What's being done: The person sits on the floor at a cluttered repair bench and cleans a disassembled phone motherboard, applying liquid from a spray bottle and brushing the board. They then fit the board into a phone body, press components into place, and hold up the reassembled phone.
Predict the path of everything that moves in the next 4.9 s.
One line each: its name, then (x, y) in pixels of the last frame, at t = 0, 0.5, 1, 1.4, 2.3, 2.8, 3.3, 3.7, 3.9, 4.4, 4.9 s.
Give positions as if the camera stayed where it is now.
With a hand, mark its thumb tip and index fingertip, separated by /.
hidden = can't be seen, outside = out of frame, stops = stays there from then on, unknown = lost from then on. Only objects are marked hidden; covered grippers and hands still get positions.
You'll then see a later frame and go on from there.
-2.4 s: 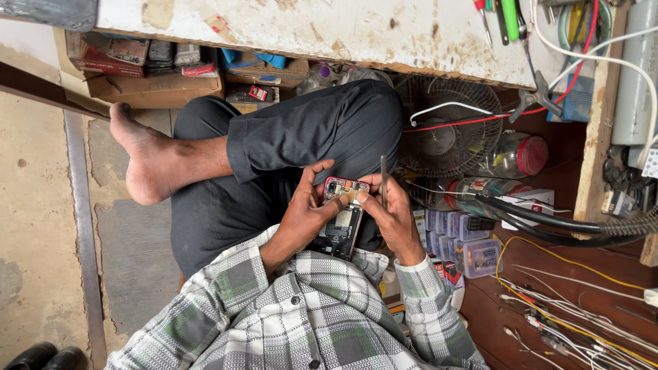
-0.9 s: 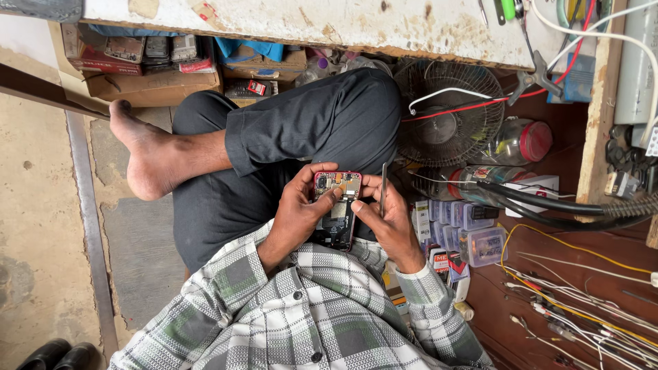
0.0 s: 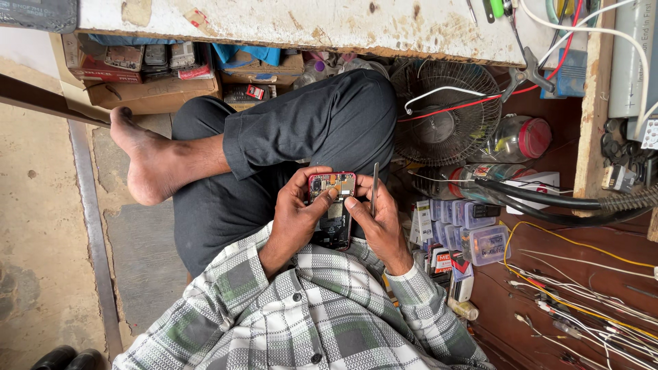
red-edged smartphone with open back: (330, 211) (332, 209) (332, 207) (332, 207) (331, 209) (330, 209) (334, 210) (334, 209) (333, 208) (327, 201) (268, 159)
metal tweezers: (374, 190) (374, 187) (371, 185) (373, 185) (366, 189) (365, 188) (370, 189) (368, 190) (365, 189) (362, 175) outside
left hand: (335, 191)/(332, 170) (336, 190)/(333, 171) (335, 189)/(330, 171) (333, 202)/(323, 160) (316, 199)/(323, 177) (316, 194)/(322, 180) (321, 201)/(324, 182) (322, 202)/(325, 183) (322, 203)/(325, 184) (313, 191)/(314, 171) (232, 147)/(215, 124)
right hand: (348, 199)/(350, 178) (349, 195)/(349, 183) (347, 193)/(345, 183) (354, 199)/(351, 180) (340, 206)/(347, 182) (340, 204)/(346, 181) (346, 201)/(348, 183) (345, 199)/(346, 187) (345, 197)/(343, 189) (339, 181)/(339, 169) outside

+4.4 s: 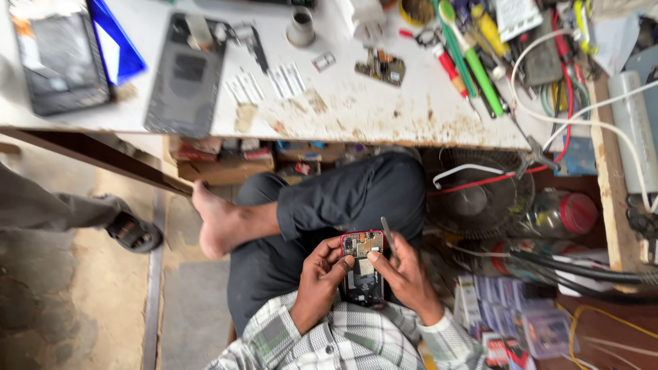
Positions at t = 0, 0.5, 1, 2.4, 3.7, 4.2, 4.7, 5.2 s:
red-edged smartphone with open back: (363, 267) (312, 227) (286, 178) (286, 206) (272, 195) (284, 203) (283, 205) (280, 225)
metal tweezers: (391, 241) (482, 100) (439, 91) stops
left hand: (350, 257)/(351, 239) (285, 215)/(274, 197) (273, 188)/(265, 166) (254, 201)/(215, 152) (248, 197)/(208, 162) (259, 203)/(219, 147) (259, 207)/(218, 150) (238, 231)/(242, 135)
right hand: (374, 249)/(373, 238) (445, 101)/(453, 85) (328, 123)/(327, 111) (294, 192)/(285, 170) (268, 240)/(292, 159) (289, 240)/(303, 169) (289, 241)/(305, 178) (296, 269)/(295, 202)

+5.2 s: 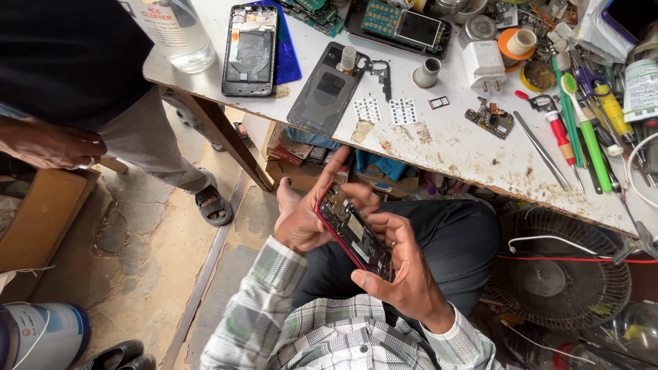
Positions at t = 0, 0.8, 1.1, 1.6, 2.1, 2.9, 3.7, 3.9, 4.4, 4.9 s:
red-edged smartphone with open back: (356, 232) (356, 229) (352, 231) (353, 233) (354, 231) (355, 231) (354, 231) (355, 232) (358, 230) (389, 222)
left hand: (324, 224)/(344, 150) (354, 209)/(323, 146) (356, 210)/(321, 145) (358, 212)/(323, 150) (360, 209)/(326, 151) (359, 206)/(328, 153) (358, 206)/(332, 157) (358, 208)/(333, 161) (362, 206)/(338, 156) (376, 168)/(397, 171)
right hand: (360, 274)/(372, 217) (384, 217)/(346, 215) (382, 216)/(341, 222) (382, 217)/(342, 222) (385, 216)/(345, 220) (384, 215)/(343, 219) (384, 216)/(346, 219) (385, 217)/(345, 221) (398, 219)/(346, 220) (433, 222)/(371, 210)

